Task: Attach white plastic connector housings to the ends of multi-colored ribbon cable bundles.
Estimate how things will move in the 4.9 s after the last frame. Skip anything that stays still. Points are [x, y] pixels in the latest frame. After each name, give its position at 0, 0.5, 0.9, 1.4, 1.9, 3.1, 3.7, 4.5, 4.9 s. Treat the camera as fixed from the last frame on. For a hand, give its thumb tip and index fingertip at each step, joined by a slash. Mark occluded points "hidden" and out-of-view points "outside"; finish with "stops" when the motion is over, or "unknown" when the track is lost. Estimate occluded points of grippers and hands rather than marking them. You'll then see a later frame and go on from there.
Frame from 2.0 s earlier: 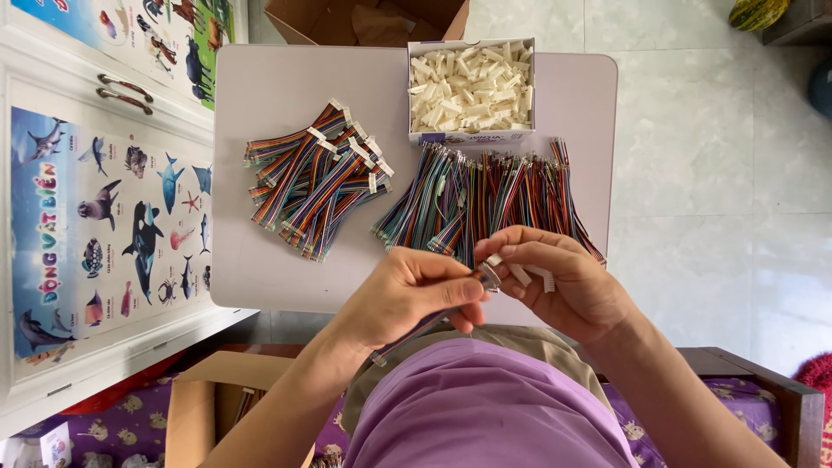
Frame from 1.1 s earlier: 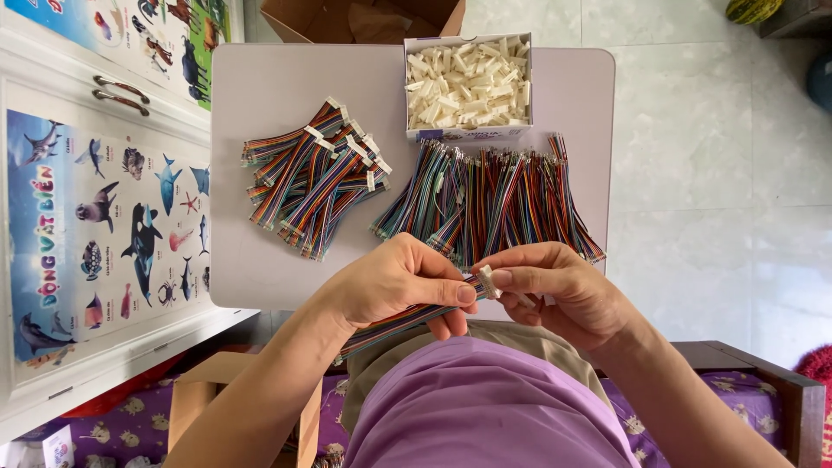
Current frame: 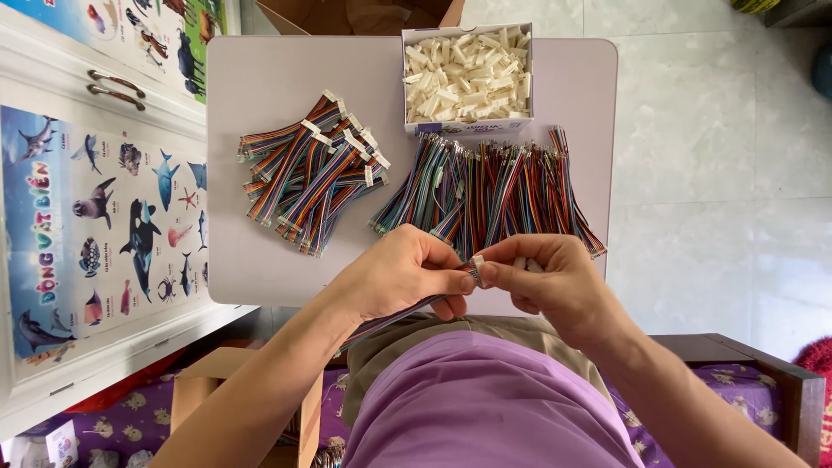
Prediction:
rainbow ribbon cable: [406, 312] [417, 297] [432, 274] [442, 276] [422, 269] hidden hidden hidden hidden
rainbow ribbon cable: hidden hidden hidden hidden hidden [487, 209] [445, 221] [453, 307] [451, 306]
white plastic connector housing: [477, 268] [474, 275] [472, 261] [477, 261] [467, 254] hidden hidden hidden hidden
handful of white connector housings: [528, 265] [524, 273] [517, 264] [522, 261] [505, 258] hidden hidden [513, 263] [511, 263]
left hand: [471, 283]/[469, 292] [462, 285]/[455, 306] [469, 272]/[459, 290] [455, 255]/[447, 261] [453, 275]/[435, 279] [472, 272]/[467, 267] [463, 235]/[477, 235] [490, 252]/[501, 251] [492, 250]/[502, 251]
right hand: [486, 268]/[477, 266] [481, 281]/[476, 271] [484, 264]/[473, 259] [484, 262]/[475, 258] [477, 255]/[467, 252] [493, 272]/[495, 291] [480, 292]/[477, 302] [500, 223]/[480, 228] [498, 220]/[478, 225]

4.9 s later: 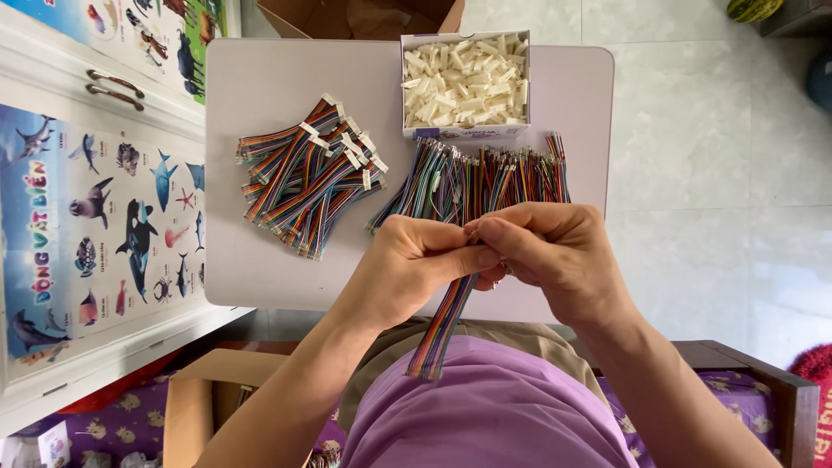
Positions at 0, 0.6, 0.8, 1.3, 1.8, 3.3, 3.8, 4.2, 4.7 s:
rainbow ribbon cable: [449, 309] [442, 308] [433, 304] [420, 301] [432, 320] [405, 312] [406, 314] [430, 291] [436, 270]
white plastic connector housing: hidden hidden hidden [497, 242] [485, 264] [481, 276] [475, 275] [476, 271] [479, 260]
handful of white connector housings: [508, 268] [519, 270] [523, 271] [531, 272] [529, 289] [525, 267] [528, 275] [528, 273] [524, 267]
left hand: [489, 254]/[500, 256] [483, 252]/[495, 257] [474, 247]/[493, 259] [458, 252]/[472, 263] [486, 285]/[496, 295] [468, 292]/[468, 301] [469, 291]/[466, 298] [467, 289]/[466, 299] [472, 277]/[460, 293]
right hand: [496, 225]/[477, 229] [483, 229]/[467, 228] [494, 220]/[473, 226] [506, 243]/[487, 227] [501, 261]/[480, 253] [495, 273]/[482, 260] [480, 280]/[472, 269] [481, 277]/[473, 267] [485, 265]/[476, 255]

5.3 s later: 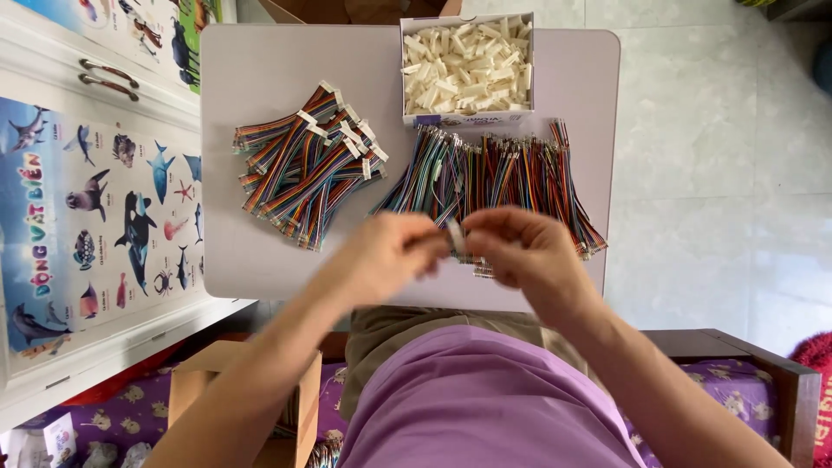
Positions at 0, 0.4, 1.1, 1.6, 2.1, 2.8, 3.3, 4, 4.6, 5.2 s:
rainbow ribbon cable: hidden hidden [472, 206] [479, 218] [467, 229] [447, 253] [452, 284] [433, 287] [418, 302] [424, 303]
handful of white connector housings: [569, 244] [597, 235] [518, 299] [519, 314] [520, 331] [513, 285] [507, 247] [519, 254] [527, 259] [524, 259]
left hand: [433, 235]/[430, 239] [437, 219]/[421, 202] [470, 263]/[474, 246] [409, 199]/[470, 236] [425, 238]/[490, 249] [428, 191]/[449, 183] [478, 239]/[490, 239] [471, 233]/[488, 240] [461, 265]/[474, 274] [471, 268]/[484, 275]
right hand: [485, 231]/[475, 224] [588, 179]/[569, 191] [496, 249]/[470, 278] [515, 278]/[495, 294] [495, 287]/[490, 301] [479, 309]/[467, 317] [503, 202]/[476, 222] [489, 211]/[472, 221] [506, 229]/[486, 224] [497, 243]/[482, 229]

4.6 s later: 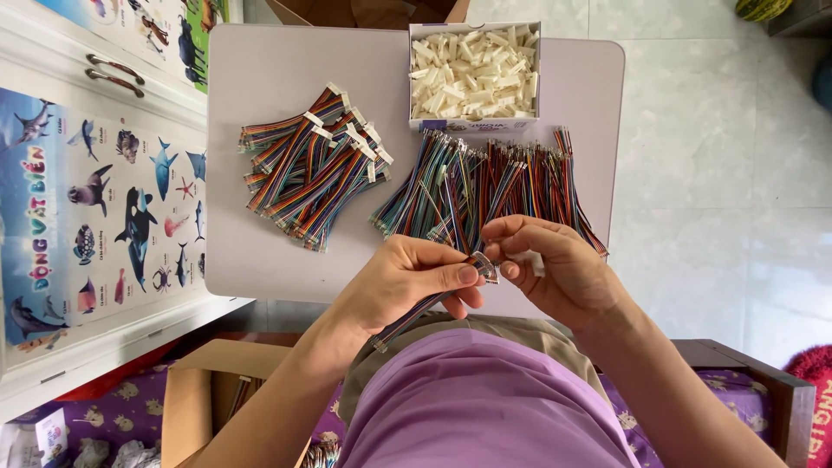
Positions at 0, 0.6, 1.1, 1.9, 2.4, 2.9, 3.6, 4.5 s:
rainbow ribbon cable: [424, 304] [430, 305] [436, 300] [412, 293] [414, 292] [413, 295] [425, 296] [433, 284]
white plastic connector housing: hidden [493, 249] [496, 267] [492, 269] [491, 266] [488, 276] [483, 276] [482, 268]
handful of white connector housings: [532, 264] [529, 264] [524, 265] [544, 288] [538, 258] [537, 266] [532, 270] [526, 264]
left hand: [467, 269]/[479, 278] [477, 272]/[489, 279] [482, 279]/[488, 290] [477, 276]/[474, 290] [479, 276]/[478, 284] [475, 278]/[475, 287] [476, 278]/[473, 288] [470, 278]/[467, 289]
right hand: [512, 234]/[491, 228] [503, 248]/[487, 233] [506, 269]/[488, 257] [509, 267]/[488, 258] [503, 263]/[487, 257] [498, 276]/[483, 268] [487, 272]/[479, 269] [482, 276]/[477, 269]

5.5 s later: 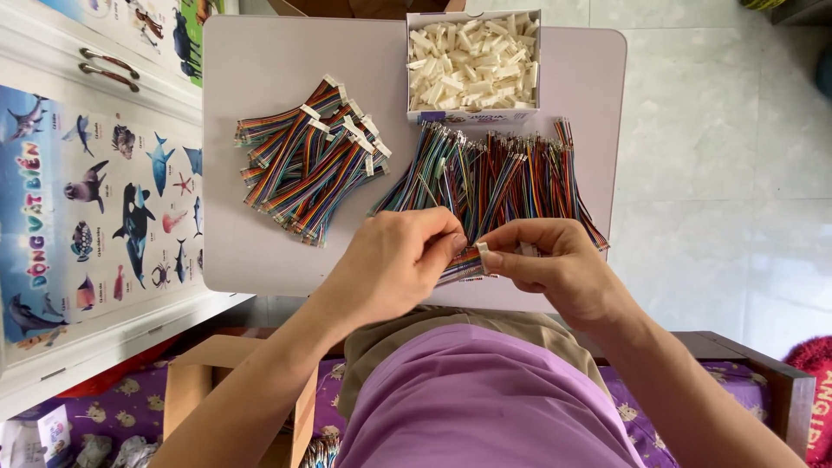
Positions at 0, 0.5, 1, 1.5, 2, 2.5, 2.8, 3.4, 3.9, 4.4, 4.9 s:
rainbow ribbon cable: [439, 272] [425, 257] [421, 262] [423, 267] [318, 167] [313, 156] stops
rainbow ribbon cable: hidden hidden hidden hidden [461, 227] [453, 222] [460, 228] [437, 220] [443, 275] [455, 287] [442, 286]
white plastic connector housing: [484, 256] [483, 246] [481, 252] [482, 260] [361, 118] [356, 111] stops
handful of white connector housings: [526, 250] [526, 244] [520, 252] [527, 251] hidden hidden hidden hidden hidden [509, 255] hidden
left hand: [462, 239]/[454, 243] [467, 262]/[456, 263] [463, 265]/[454, 264] [463, 260]/[456, 261] [376, 154]/[370, 147] [470, 280]/[476, 266] [474, 269]/[461, 267] [460, 247]/[474, 233] [458, 215]/[475, 211] [485, 238]/[498, 243] [480, 231]/[496, 236]
right hand: [487, 261]/[480, 254] [492, 249]/[483, 244] [489, 252]/[479, 249] [491, 258]/[481, 252] [520, 196]/[504, 207] [526, 214]/[512, 234] [493, 252]/[489, 280] [478, 284]/[473, 294] [508, 248]/[480, 252] [502, 202]/[479, 222] [504, 205]/[489, 225]

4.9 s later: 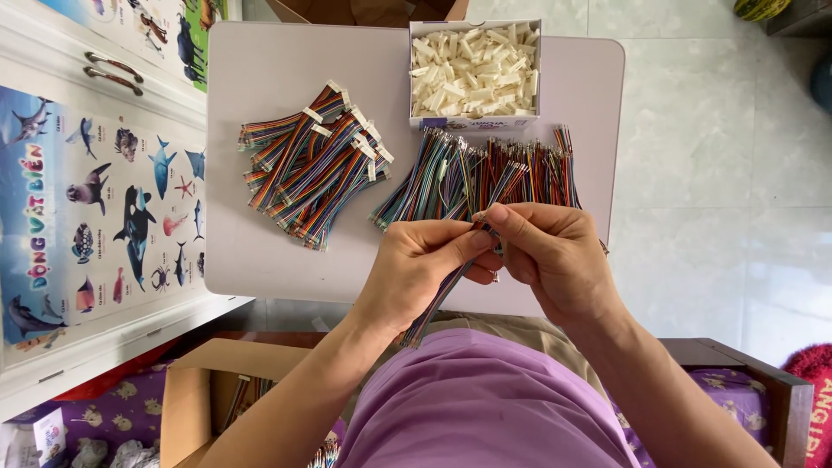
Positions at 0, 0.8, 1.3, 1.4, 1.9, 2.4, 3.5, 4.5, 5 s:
rainbow ribbon cable: [443, 289] [431, 304] [427, 311] [418, 308] [413, 303] [410, 303] [409, 297] [437, 263] [314, 170]
handful of white connector housings: hidden hidden hidden hidden hidden [535, 287] [532, 263] [528, 249] hidden
left hand: [481, 235]/[497, 240] [475, 269]/[488, 276] [483, 286]/[484, 298] [477, 285]/[475, 300] [475, 278]/[475, 296] [475, 278]/[474, 296] [478, 273]/[476, 284] [473, 262]/[459, 274] [380, 173]/[364, 162]
right hand: [505, 210]/[489, 229] [504, 256]/[489, 248] [506, 268]/[487, 259] [510, 270]/[493, 262] [516, 266]/[489, 257] [515, 264]/[488, 253] [488, 265]/[482, 256] [493, 254]/[483, 248] [583, 181]/[557, 201]

